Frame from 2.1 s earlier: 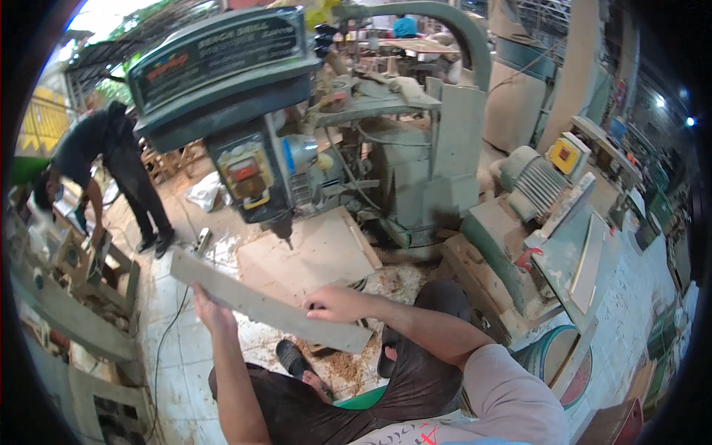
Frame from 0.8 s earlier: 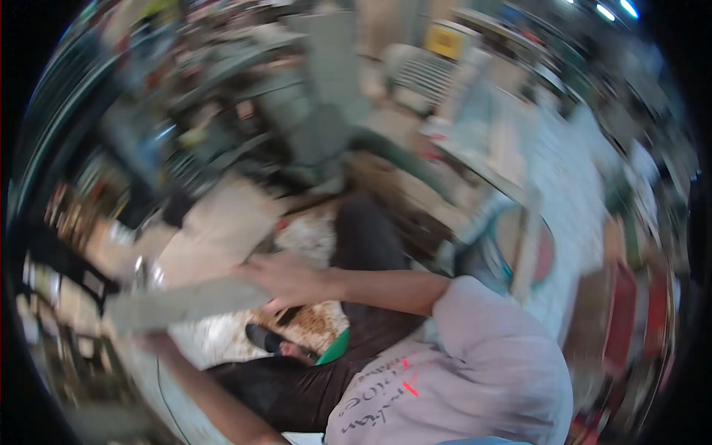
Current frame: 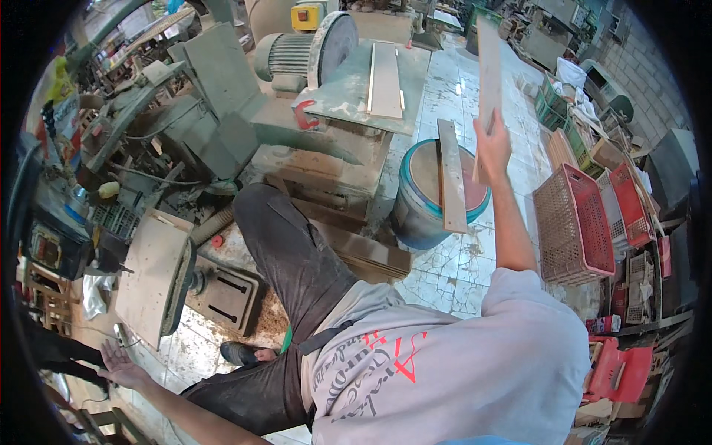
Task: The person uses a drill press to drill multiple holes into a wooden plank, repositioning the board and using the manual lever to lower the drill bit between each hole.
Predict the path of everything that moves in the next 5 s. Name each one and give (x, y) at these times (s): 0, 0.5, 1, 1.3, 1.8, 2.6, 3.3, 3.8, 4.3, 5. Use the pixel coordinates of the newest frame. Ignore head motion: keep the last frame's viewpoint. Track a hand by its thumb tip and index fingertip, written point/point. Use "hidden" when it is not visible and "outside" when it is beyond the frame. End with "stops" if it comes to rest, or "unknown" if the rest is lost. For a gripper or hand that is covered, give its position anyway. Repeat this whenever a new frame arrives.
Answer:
wooden plank with drilled holes: (489, 98) (449, 167) (450, 170) stops
light wooden plank with marks: (352, 244) (352, 244) (352, 244) (352, 244) (343, 244) (329, 200) (247, 153) (228, 229) (170, 295) (182, 303)
left hand: (97, 373)/(100, 344) (102, 372)/(106, 346) (101, 369)/(107, 344) (102, 366)/(109, 344) (102, 365)/(110, 344) (104, 362)/(112, 341) (108, 362)/(118, 341) (119, 325)/(124, 320) (161, 308)/(143, 300) (166, 307)/(149, 302)
right hand: (476, 121)/(498, 108) (439, 183)/(452, 171) (441, 186)/(452, 175) (407, 200)/(410, 186) (362, 269)/(364, 240) (355, 241)/(369, 218) (300, 199)/(301, 157) (275, 217)/(242, 187) (174, 288)/(158, 271) (173, 219)/(178, 216)

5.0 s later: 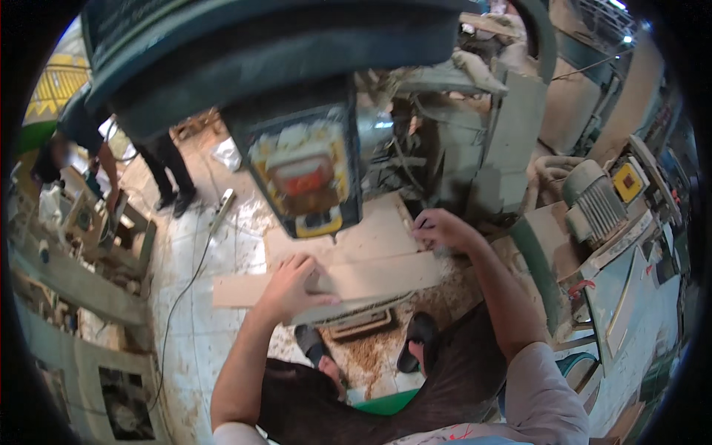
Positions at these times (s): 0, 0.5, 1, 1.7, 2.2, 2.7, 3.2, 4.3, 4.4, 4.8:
light wooden plank with marks: (332, 285) (329, 285) (331, 283) (323, 283) (317, 283) stops
white cigarette: (423, 225) (424, 228) (410, 208) (408, 221) (391, 226) (385, 234) (387, 229) stops
left hand: (335, 303)/(318, 275) (339, 304)/(321, 275) (336, 303)/(320, 267) (341, 302)/(323, 264) stops
right hand: (412, 234)/(416, 232) (411, 244)/(420, 231) (413, 218)/(417, 215) (408, 230)/(413, 231) (400, 234)/(403, 230) (394, 243)/(396, 240) (396, 238)/(398, 235) stops

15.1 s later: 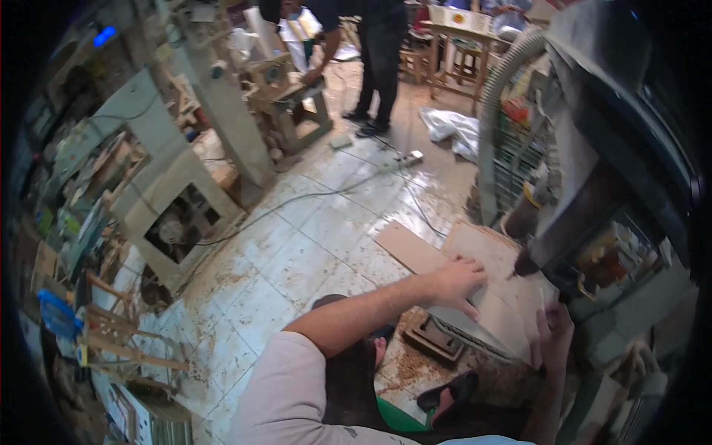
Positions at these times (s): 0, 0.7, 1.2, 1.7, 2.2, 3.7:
light wooden plank with marks: (461, 287) (460, 291) (459, 293) (466, 296) (452, 285) (421, 267)
white cigarette: (543, 303) (505, 295) (507, 292) (558, 303) hidden hidden
left hand: (472, 321)/(479, 286) (468, 321)/(475, 284) (467, 320)/(476, 284) (464, 321)/(479, 285) (451, 307)/(464, 275) (475, 296)/(481, 261)
right hand: (541, 313)/(544, 313) (508, 307)/(514, 303) (510, 301)/(515, 301) (557, 309)/(561, 307) (550, 314)/(551, 316) (684, 230)/(675, 209)

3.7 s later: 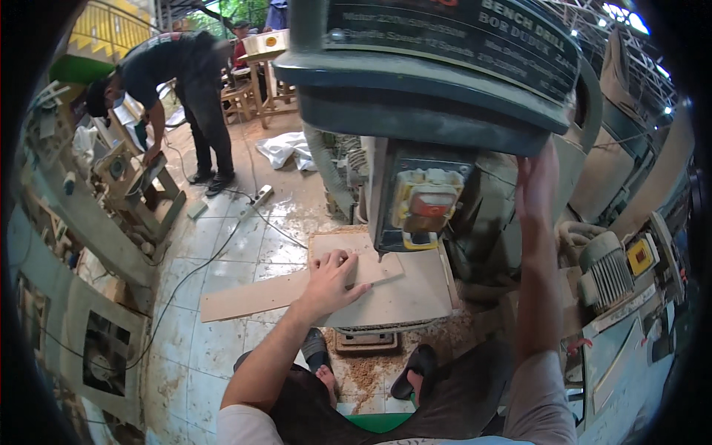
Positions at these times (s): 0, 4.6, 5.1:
light wooden plank with marks: (303, 289) (299, 275) (301, 287)

